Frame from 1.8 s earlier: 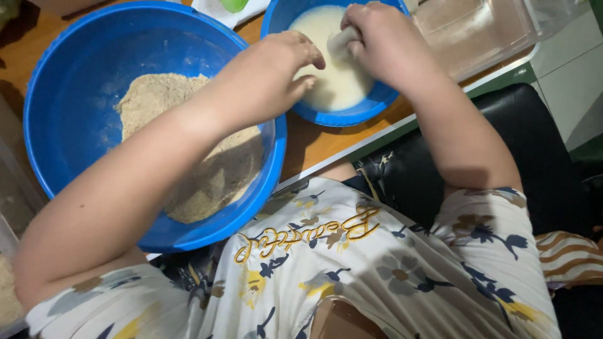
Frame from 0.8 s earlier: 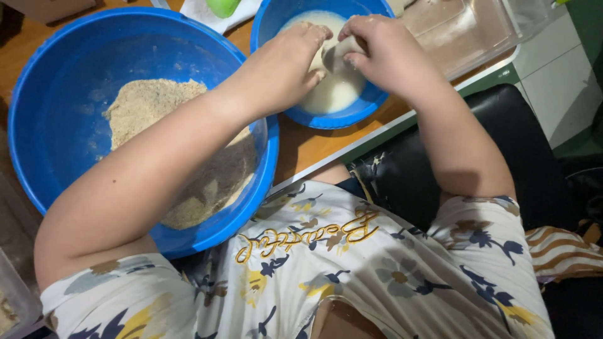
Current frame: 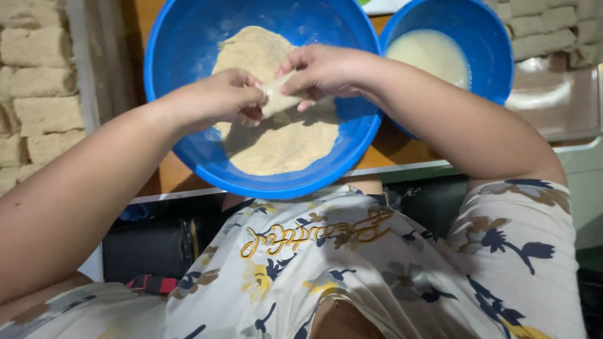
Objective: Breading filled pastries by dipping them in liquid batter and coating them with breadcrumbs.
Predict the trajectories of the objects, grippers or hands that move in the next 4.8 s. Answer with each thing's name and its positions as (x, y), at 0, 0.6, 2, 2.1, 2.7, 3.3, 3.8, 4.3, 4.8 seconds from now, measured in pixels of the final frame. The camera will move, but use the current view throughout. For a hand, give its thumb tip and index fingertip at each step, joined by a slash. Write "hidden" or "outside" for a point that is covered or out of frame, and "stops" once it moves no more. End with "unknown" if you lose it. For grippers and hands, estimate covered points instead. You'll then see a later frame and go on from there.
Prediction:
left hand: (266, 96)/(267, 98) (262, 98)/(236, 71) (264, 88)/(260, 83) (265, 87)/(258, 86) (258, 82)/(247, 59) (256, 53)/(235, 68) (260, 54)/(261, 42) (256, 79)/(266, 71) (247, 60)/(229, 77)
right hand: (282, 88)/(278, 80) (281, 95)/(287, 79) (283, 66)/(279, 57) (292, 59)/(287, 53) (294, 67)/(273, 47) (263, 53)/(260, 63) (271, 71)/(270, 54) (305, 73)/(277, 65) (298, 59)/(318, 54)

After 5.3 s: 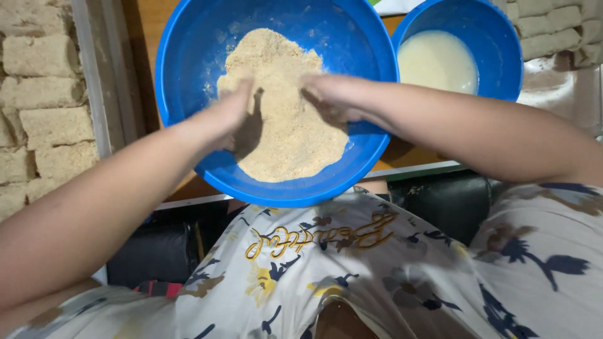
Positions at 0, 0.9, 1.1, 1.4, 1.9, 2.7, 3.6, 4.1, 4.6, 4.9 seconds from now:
left hand: (248, 70)/(244, 88) (246, 36)/(242, 48) (260, 25)/(250, 43) (262, 26)/(259, 34) (245, 92)/(239, 91) (221, 152)/(223, 149) (227, 159)/(227, 152) (229, 156)/(224, 136) (235, 160)/(232, 137) (234, 159)/(231, 143)
right hand: (305, 71)/(312, 77) (286, 32)/(292, 34) (270, 24)/(266, 44) (274, 32)/(263, 42) (265, 74)/(272, 69) (254, 145)/(242, 123) (246, 169)/(235, 142) (243, 105)/(243, 98) (246, 73)/(246, 81) (238, 88)/(249, 94)

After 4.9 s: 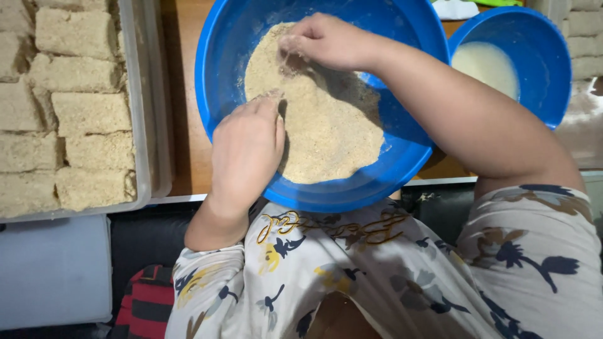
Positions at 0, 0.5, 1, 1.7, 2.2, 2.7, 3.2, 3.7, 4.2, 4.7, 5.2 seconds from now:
rolled filled pastry: hidden hidden hidden hidden hidden hidden (289, 94) (293, 95) (284, 77) (290, 89) (300, 84)
left hand: (278, 117)/(275, 101) (277, 113)/(277, 94) (277, 113)/(275, 92) (274, 112)/(277, 91) (272, 110)/(270, 96) (273, 110)/(273, 91) (276, 110)/(275, 93) (277, 110)/(273, 92) (285, 120)/(254, 56) (276, 110)/(264, 72) (275, 110)/(269, 78)
right hand: (283, 48)/(291, 58) (275, 61)/(277, 70) (277, 82)/(264, 61) (285, 42)/(291, 29) (277, 77)/(263, 67) (279, 77)/(273, 63) (300, 116)/(287, 89) (305, 117)/(295, 97) (294, 109)/(261, 74) (301, 112)/(280, 98) (306, 87)/(290, 76)

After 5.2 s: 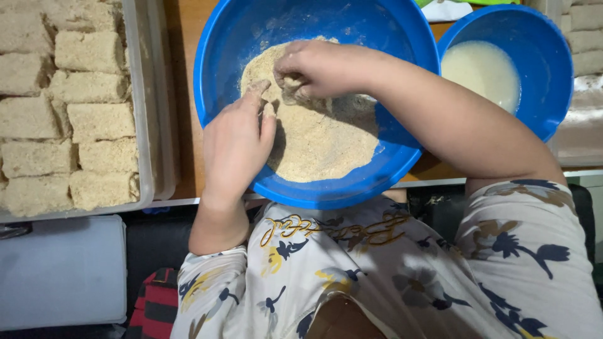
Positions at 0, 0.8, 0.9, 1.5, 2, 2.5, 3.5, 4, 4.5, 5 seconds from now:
rolled filled pastry: (296, 89) (299, 95) (298, 94) (295, 87) (299, 89) (304, 91) (309, 89) (310, 84) (314, 73) (311, 66)
left hand: (270, 113)/(264, 83) (270, 112)/(265, 83) (271, 113)/(265, 84) (272, 115)/(265, 83) (273, 115)/(265, 85) (273, 114)/(265, 85) (271, 113)/(263, 82) (276, 105)/(266, 75) (297, 84)/(293, 47) (302, 75)/(305, 71)
right hand: (302, 92)/(286, 81) (311, 105)/(307, 84) (309, 105)/(296, 80) (311, 87)/(291, 75) (312, 89)/(290, 78) (318, 97)/(304, 84) (323, 92)/(310, 82) (319, 85)/(307, 76) (320, 82)/(313, 64) (328, 76)/(315, 36)

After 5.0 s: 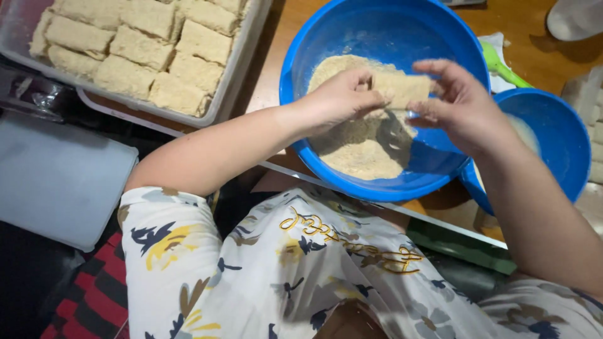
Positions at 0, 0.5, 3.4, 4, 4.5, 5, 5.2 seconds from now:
left hand: (390, 95)/(389, 93) (386, 107)/(386, 105) (261, 32)/(281, 11) (380, 118)/(379, 110) (362, 108)/(365, 109) (370, 111)/(385, 95) (371, 116)/(374, 102)
right hand: (416, 103)/(414, 67) (414, 112)/(409, 90) unknown

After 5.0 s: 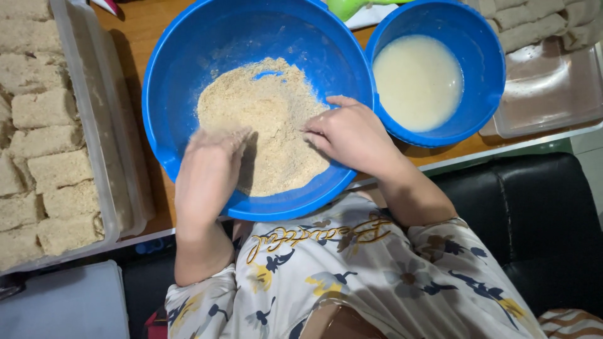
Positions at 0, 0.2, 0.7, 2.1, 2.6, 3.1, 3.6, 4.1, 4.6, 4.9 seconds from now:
rolled filled pastry: hidden hidden hidden hidden hidden hidden (444, 71) (424, 97) (424, 94) (429, 95)
left hand: (241, 151)/(246, 128) (248, 152)/(243, 137) (254, 158)/(244, 158) (410, 123)/(441, 89) (460, 103)/(484, 90) (472, 84)/(495, 33) (443, 76)/(444, 59) (415, 102)/(417, 91) (406, 100)/(410, 96) (413, 108)/(414, 94)

